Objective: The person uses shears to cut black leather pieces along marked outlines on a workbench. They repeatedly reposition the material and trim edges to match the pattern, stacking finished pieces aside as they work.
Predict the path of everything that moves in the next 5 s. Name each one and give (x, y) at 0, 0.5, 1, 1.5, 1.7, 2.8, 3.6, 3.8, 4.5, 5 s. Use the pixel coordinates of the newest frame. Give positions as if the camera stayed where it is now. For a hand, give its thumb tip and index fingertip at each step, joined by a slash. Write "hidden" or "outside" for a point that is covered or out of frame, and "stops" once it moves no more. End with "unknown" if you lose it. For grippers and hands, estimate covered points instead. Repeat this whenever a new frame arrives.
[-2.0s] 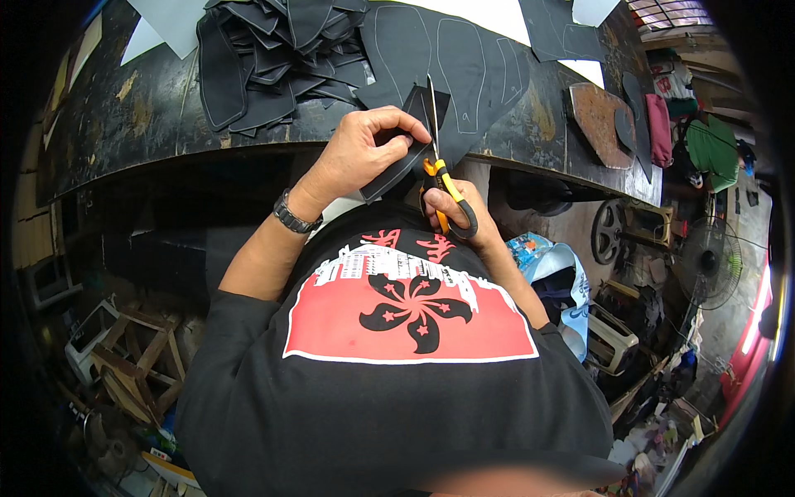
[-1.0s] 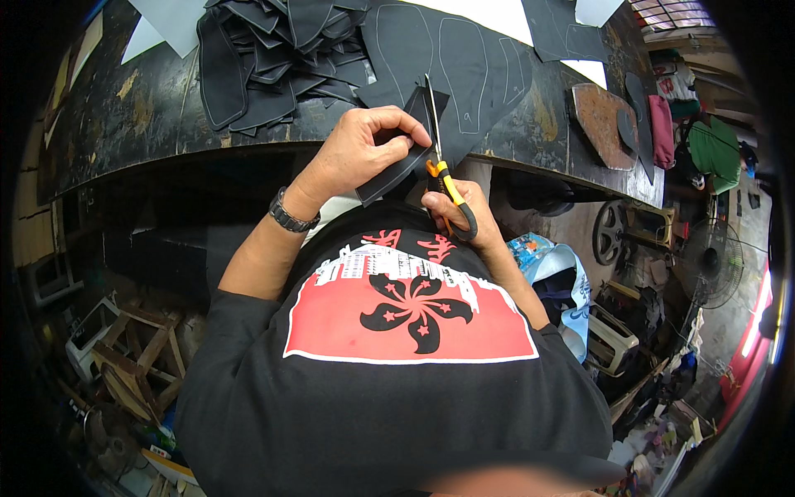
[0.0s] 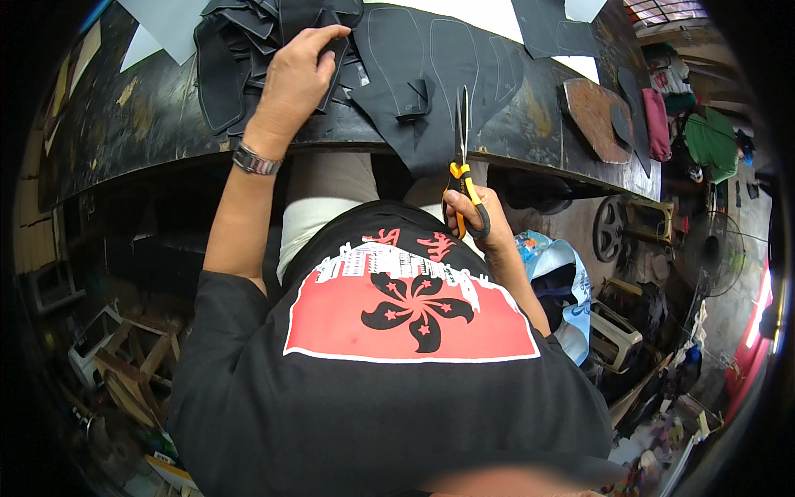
yellow and black shears: (461, 168) (459, 171) (477, 166) (484, 211) (473, 221) (549, 213) (482, 246) (493, 213) (572, 112) (571, 119)
small black leather scrap: (416, 99) (416, 99) (462, 137) (458, 144) (458, 144) hidden hidden hidden hidden hidden
left hand: (331, 51)/(348, 27) (367, 81)/(381, 53) (438, 160)/(444, 147) (407, 125)/(415, 110) (423, 137)/(434, 122) (410, 91)/(422, 72) (410, 94)/(422, 75) (412, 95)/(424, 76) (410, 95)/(419, 80) (411, 95)/(413, 69)
right hand: (446, 189)/(448, 207) (441, 195)/(445, 209) (457, 185)/(457, 205) (469, 232)/(472, 246) (463, 249)/(472, 257) (522, 217)/(522, 226) (467, 272)/(485, 274) (469, 235)/(492, 235) (540, 107)/(544, 116) (540, 115)/(542, 122)

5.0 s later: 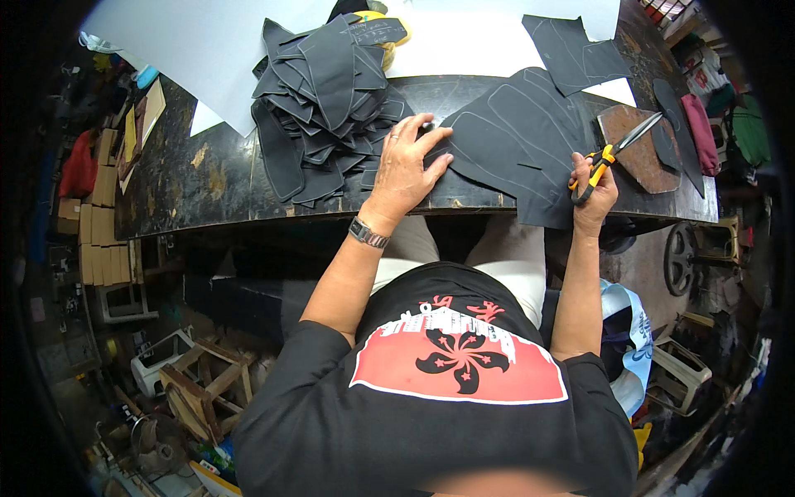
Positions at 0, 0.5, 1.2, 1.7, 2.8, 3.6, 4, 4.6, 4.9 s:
yellow and black shears: (607, 154) (607, 150) (609, 152) (596, 174) (594, 194) (540, 275) (539, 271) (549, 256) (544, 249)
large black leather sheet with outlines: (519, 139) (519, 139) (519, 139) (519, 139) (519, 139) (519, 139) (519, 139) (545, 154) (535, 161)
left hand: (451, 158)/(448, 132) (468, 172)/(475, 138) (546, 185)/(535, 157) (508, 203)/(521, 180) (490, 202)/(496, 151) (522, 205)/(523, 180) (522, 208)/(527, 191) (542, 190)/(555, 151) (540, 203)/(568, 178)
right hand: (577, 156)/(581, 163) (577, 152)/(582, 158) (578, 156)/(581, 162) (561, 184)/(567, 187) (560, 208)/(560, 210) (537, 291)/(525, 312) (538, 287)/(525, 309) (546, 273)/(526, 288) (541, 259)/(523, 275)

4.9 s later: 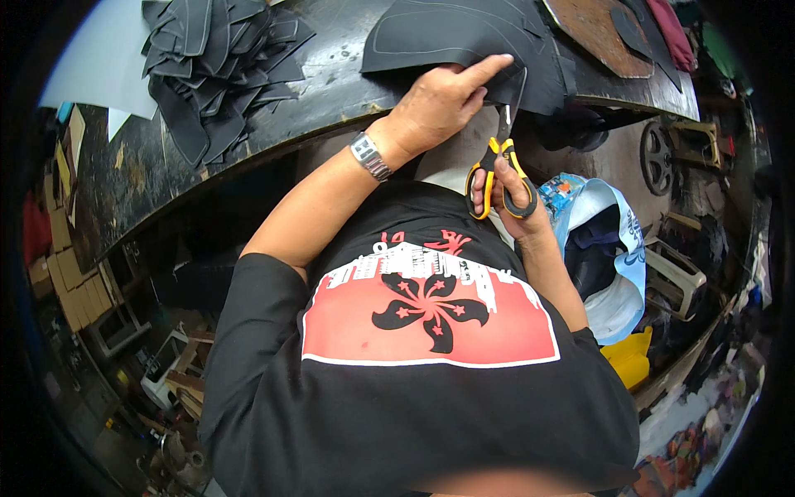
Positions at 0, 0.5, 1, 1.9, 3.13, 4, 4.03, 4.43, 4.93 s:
yellow and black shears: (501, 145) (501, 145) (490, 145) (503, 143) (499, 145) (475, 171) (475, 171) (478, 173) (469, 160)
large black leather sheet with outlines: (466, 43) (461, 39) (448, 41) (459, 54) (461, 60) (425, 73) stops
left hand: (484, 92)/(513, 58) (488, 88)/(501, 54) (496, 100)/(488, 54) (505, 107)/(504, 62) (503, 111)/(503, 65) (420, 123)/(404, 61) (420, 123)/(401, 60) (419, 121)/(395, 57) (425, 131)/(397, 63)
right hand: (499, 157)/(481, 179) (498, 161)/(482, 181) (474, 167)/(465, 183) (495, 155)/(481, 186) (483, 159)/(480, 193) (471, 197)/(481, 219) (471, 198)/(481, 220) (472, 201)/(486, 222) (469, 187)/(478, 213)

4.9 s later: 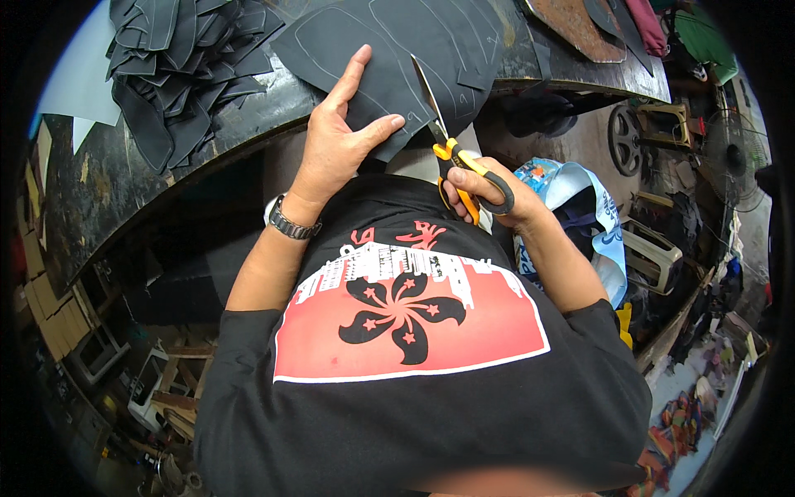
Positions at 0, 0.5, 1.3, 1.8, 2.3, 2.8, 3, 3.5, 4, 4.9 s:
yellow and black shears: (446, 148) (443, 145) (437, 135) (439, 150) (435, 126) (430, 125) (432, 130) (418, 104) (409, 77) (390, 64)
large black leather sheet with outlines: (397, 65) (396, 67) (396, 73) (389, 68) (396, 80) (395, 76) (392, 78) (382, 64) (363, 25) (336, 26)
left hand: (400, 120)/(370, 50) (405, 127)/(370, 55) (379, 104)/(350, 48) (378, 105)/(344, 54) (385, 117)/(354, 59) (385, 118)/(352, 60) (380, 120)/(349, 60) (369, 112)/(346, 51) (345, 63)/(324, 11) (317, 59)/(312, 17)
right hand: (448, 175)/(457, 201) (438, 167)/(454, 199) (430, 157)/(440, 188) (418, 167)/(440, 194) (424, 152)/(437, 180) (413, 151)/(433, 180) (417, 157)/(440, 181) (410, 125)/(432, 156) (402, 98)/(422, 133) (377, 90)/(398, 119)

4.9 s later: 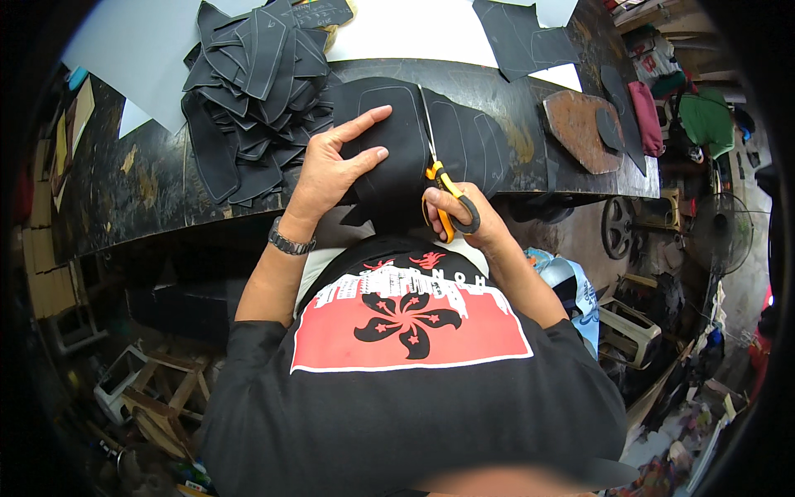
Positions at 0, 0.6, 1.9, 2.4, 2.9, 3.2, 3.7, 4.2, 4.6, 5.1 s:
yellow and black shears: (436, 169) (439, 171) (463, 180) (458, 181) (471, 189) (454, 182) (443, 177) (446, 183) (444, 167) (446, 161)
large black leather sheet with outlines: (416, 147) (401, 149) (452, 166) stops
wide black leather piece with one outline: hidden hidden (380, 161) (382, 171) (380, 166) (375, 151) (357, 131) (356, 132) (365, 130) (372, 133)
left hand: (384, 153)/(385, 113) (376, 158)/(378, 109) (363, 176)/(389, 129) (364, 190)/(395, 144) (345, 149)/(379, 103) (414, 166)/(424, 138) (389, 151)/(403, 139) (391, 152)/(402, 146) (400, 163)/(407, 151) (404, 167)/(410, 157)
right hand: (424, 191)/(433, 214) (427, 195)/(442, 214) (461, 209)/(479, 224) (456, 210)/(470, 222) (471, 217)/(488, 237) (439, 210)/(450, 229) (430, 203)/(441, 217) (431, 211)/(451, 227) (435, 190)/(442, 208) (437, 187)/(445, 209)

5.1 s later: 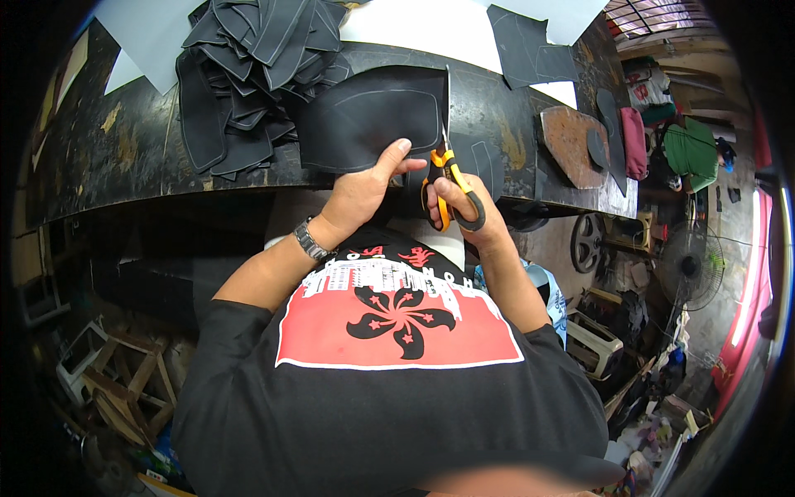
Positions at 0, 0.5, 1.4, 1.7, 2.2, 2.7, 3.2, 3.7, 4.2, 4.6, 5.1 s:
yellow and black shears: (443, 157) (463, 122) (455, 175) (454, 183) (456, 201) (451, 197) (449, 202) (451, 197) stops
large black leather sheet with outlines: (476, 162) (439, 175) (360, 78) stops
wide black leather piece with one outline: (370, 119) (386, 62) (382, 121) (379, 112) (397, 99) (399, 109) (408, 110) (414, 122) (412, 122) (415, 130) (417, 134)
left hand: (399, 158)/(405, 149) (402, 106)/(411, 85) (413, 154)/(418, 149) (408, 146)/(412, 136) (405, 130)/(404, 111) (413, 148)/(411, 121) (405, 131)/(357, 56) (416, 155)/(415, 89) (416, 157)/(416, 90) (417, 167)/(419, 101) (424, 147)/(426, 91)
right hand: (431, 181)/(435, 205) (446, 144)/(452, 163) (441, 198)/(438, 210) (442, 206)/(442, 223) (446, 228)/(454, 242) (437, 222)/(442, 237) (436, 226)/(444, 244) (439, 221)/(440, 236) (436, 222)/(441, 242) (437, 218)/(441, 243) (435, 219)/(437, 236)

